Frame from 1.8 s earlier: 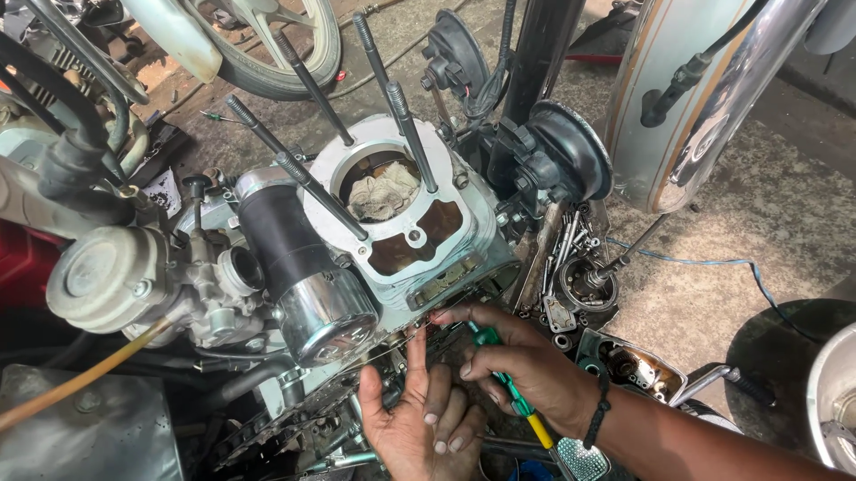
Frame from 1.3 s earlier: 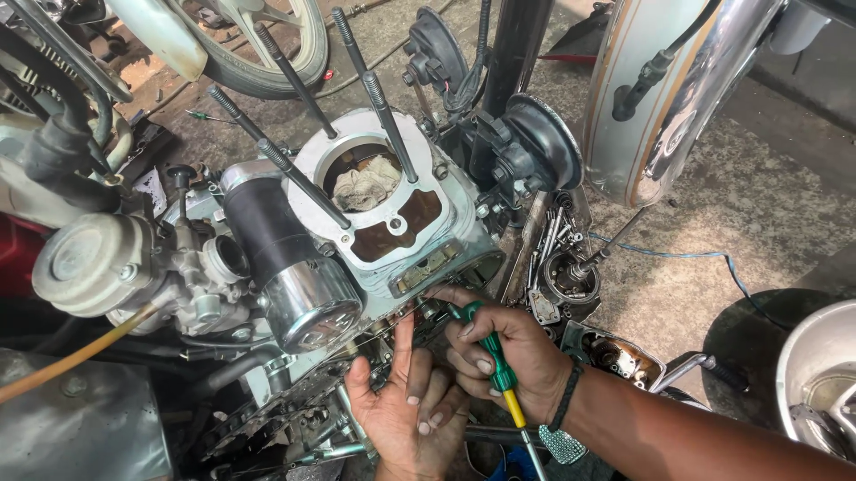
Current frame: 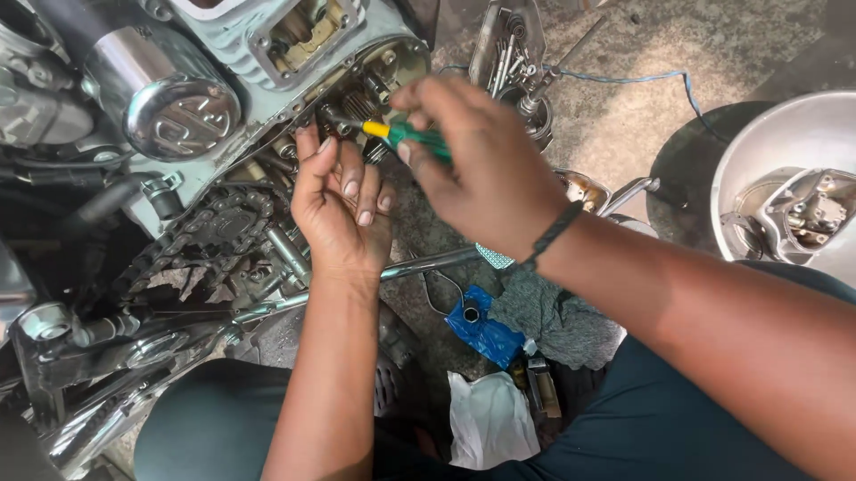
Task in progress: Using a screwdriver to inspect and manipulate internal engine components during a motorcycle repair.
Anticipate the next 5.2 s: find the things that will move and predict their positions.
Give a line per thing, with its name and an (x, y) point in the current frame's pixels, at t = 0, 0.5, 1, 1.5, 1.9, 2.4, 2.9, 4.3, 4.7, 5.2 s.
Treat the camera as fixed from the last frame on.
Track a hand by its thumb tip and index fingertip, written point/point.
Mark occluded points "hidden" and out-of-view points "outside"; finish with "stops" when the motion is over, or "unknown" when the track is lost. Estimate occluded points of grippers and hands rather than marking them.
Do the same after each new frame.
green-handled screwdriver with yellow collar: (391, 132) (385, 165) (384, 154) (383, 155) (383, 155) (375, 155) (382, 156) (460, 26) (327, 17) (323, 12)
left hand: (324, 143)/(319, 99) (359, 127)/(334, 94) (354, 132)/(323, 93) (345, 133)/(327, 97) (352, 137)/(329, 101) (350, 148)/(330, 118) (347, 156)/(335, 127) (308, 173)/(332, 141) (302, 166)/(338, 128) (282, 175)/(326, 125)
right hand: (408, 149)/(407, 113) (393, 179)/(397, 152) (388, 173)/(389, 143) (384, 174)/(384, 147) (385, 173)/(388, 145) (387, 182)/(384, 150) (386, 179)/(392, 155) (489, 56)/outside (351, 41)/outside (350, 40)/outside

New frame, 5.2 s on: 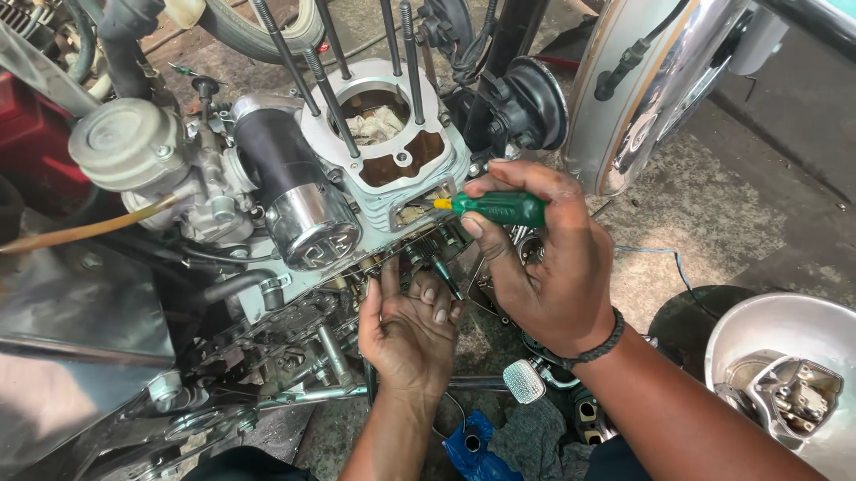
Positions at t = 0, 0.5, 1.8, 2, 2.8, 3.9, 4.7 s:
green-handled screwdriver with yellow collar: (463, 204) (465, 207) (463, 216) (486, 202) (477, 203) (511, 318) (502, 323)
left hand: (369, 281)/(405, 246) (355, 282)/(402, 245) (340, 289)/(401, 243) (341, 289)/(404, 244) (348, 292)/(396, 254) (411, 275)/(402, 256) (416, 286)/(404, 267)
right hand: (472, 219)/(503, 170) (474, 223)/(510, 176) (484, 215)/(531, 208) (513, 187)/(549, 189) (503, 213)/(541, 181) (445, 291)/(428, 234) (452, 293)/(431, 246)

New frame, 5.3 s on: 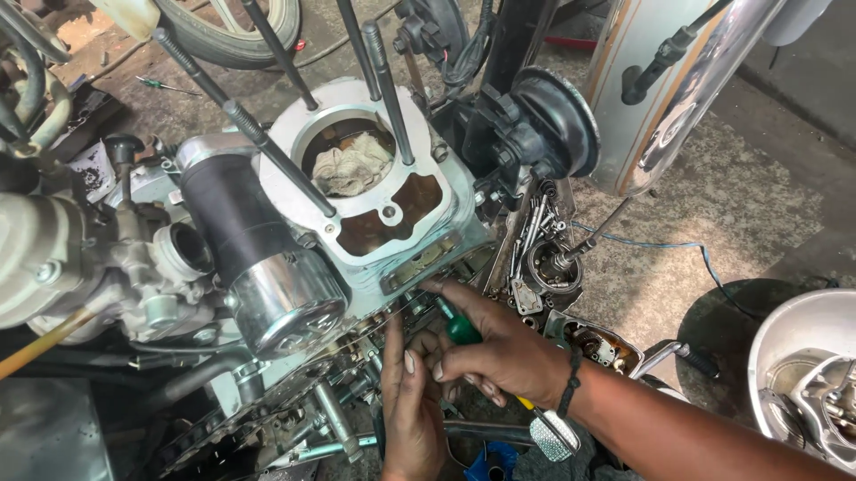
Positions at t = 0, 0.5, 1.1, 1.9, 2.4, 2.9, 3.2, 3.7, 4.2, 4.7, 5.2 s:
green-handled screwdriver with yellow collar: (516, 395) (502, 397) (501, 398) (500, 392) (511, 403) (504, 400) (499, 398) (495, 392) stops
left hand: (410, 349)/(399, 309) (394, 359)/(396, 307) (350, 360)/(397, 303) (343, 364)/(402, 304) (344, 362)/(403, 300) (335, 374)/(399, 305) (325, 374)/(399, 308) (311, 368)/(406, 302) stops
right hand: (446, 366)/(426, 289) (439, 367)/(425, 298) (452, 358)/(433, 301) (446, 359)/(431, 291) (440, 361)/(427, 288) (438, 353)/(426, 291) (444, 352)/(425, 293) (450, 339)/(423, 292) (448, 337)/(418, 292) (444, 336)/(430, 284) (453, 318)/(424, 285)

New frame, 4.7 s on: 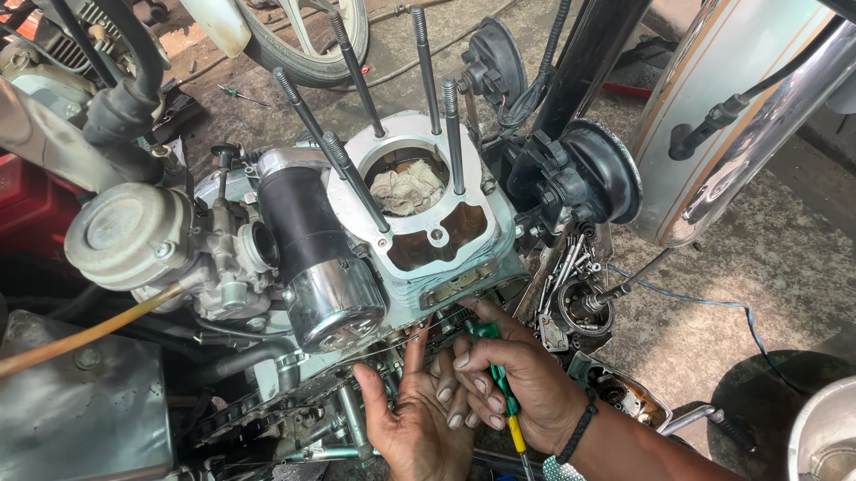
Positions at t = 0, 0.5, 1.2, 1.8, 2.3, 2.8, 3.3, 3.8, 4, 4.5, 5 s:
green-handled screwdriver with yellow collar: (512, 416) (511, 419) (564, 418) (515, 389) (541, 435) (520, 404) (519, 405) (521, 410) (518, 407) (514, 409) (508, 422)
left hand: (346, 369)/(438, 318) (343, 368)/(430, 317) (370, 363)/(437, 311) (358, 377)/(418, 323) (382, 381)/(417, 329) (380, 371)/(419, 320) (375, 377)/(421, 313) (370, 373)/(429, 314) (360, 369)/(433, 317) (354, 369)/(432, 316) (347, 366)/(428, 320)
right hand: (470, 357)/(459, 305) (480, 340)/(453, 305) (566, 434)/(578, 389) (549, 409)/(625, 389) (476, 396)/(456, 324) (463, 377)/(443, 302) (459, 379)/(444, 296) (461, 380)/(446, 304) (464, 378)/(448, 305) (459, 375)/(443, 302) (461, 391)/(441, 317)

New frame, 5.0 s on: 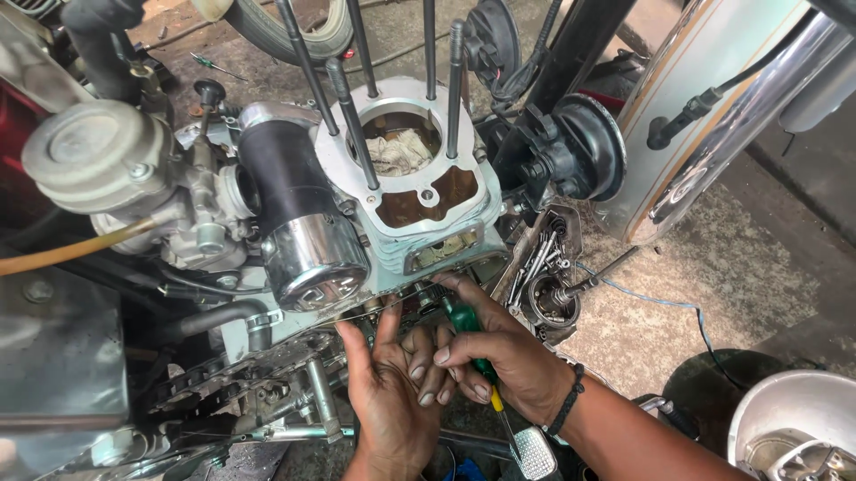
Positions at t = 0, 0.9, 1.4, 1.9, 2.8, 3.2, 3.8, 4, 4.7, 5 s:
green-handled screwdriver with yellow collar: (491, 387) (559, 390) (532, 400) (497, 427) (502, 414) (502, 422) (514, 437) outside outside hidden
left hand: (331, 323)/(415, 287) (380, 357)/(434, 311) (377, 358)/(443, 309) (344, 352)/(416, 314) (341, 348)/(403, 311) (340, 347)/(409, 311) (321, 361)/(407, 321) (354, 382)/(411, 361) (312, 467)/(347, 443) outside/(330, 470)
right hand: (448, 352)/(428, 285) (497, 359)/(490, 290) (483, 351)/(465, 293) (449, 383)/(433, 308) (443, 380)/(440, 301) (451, 371)/(431, 307) (461, 462)/(441, 381) outside/(443, 378) outside outside

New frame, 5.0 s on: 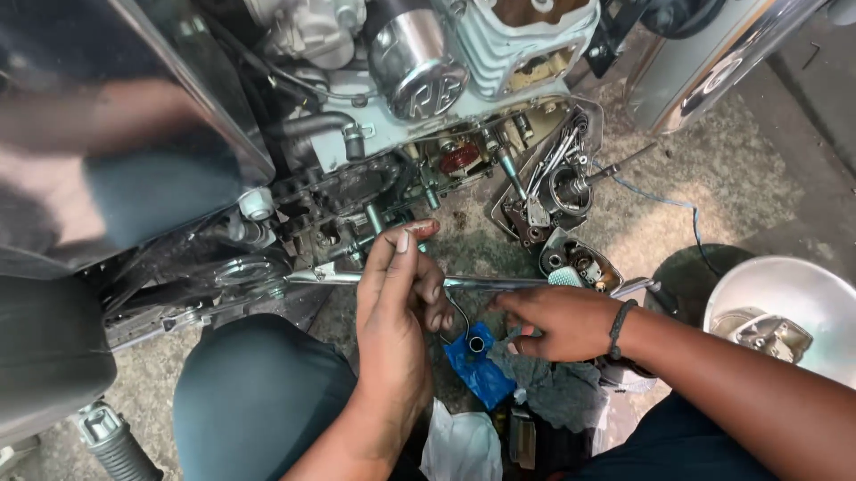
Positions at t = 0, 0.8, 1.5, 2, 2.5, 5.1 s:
grey cloth rag: (562, 390) (519, 380) (535, 305) (583, 320) (560, 348) (451, 335)
left hand: (402, 239)/(434, 232) (391, 271)/(458, 266) (568, 367)/(557, 329) (588, 395)/(574, 365) (578, 365)/(556, 317) (150, 183)/(170, 222)
right hand: (514, 358)/(492, 317) (548, 406)/(553, 403) (578, 318)/(576, 292) (620, 305)/(616, 296) unknown

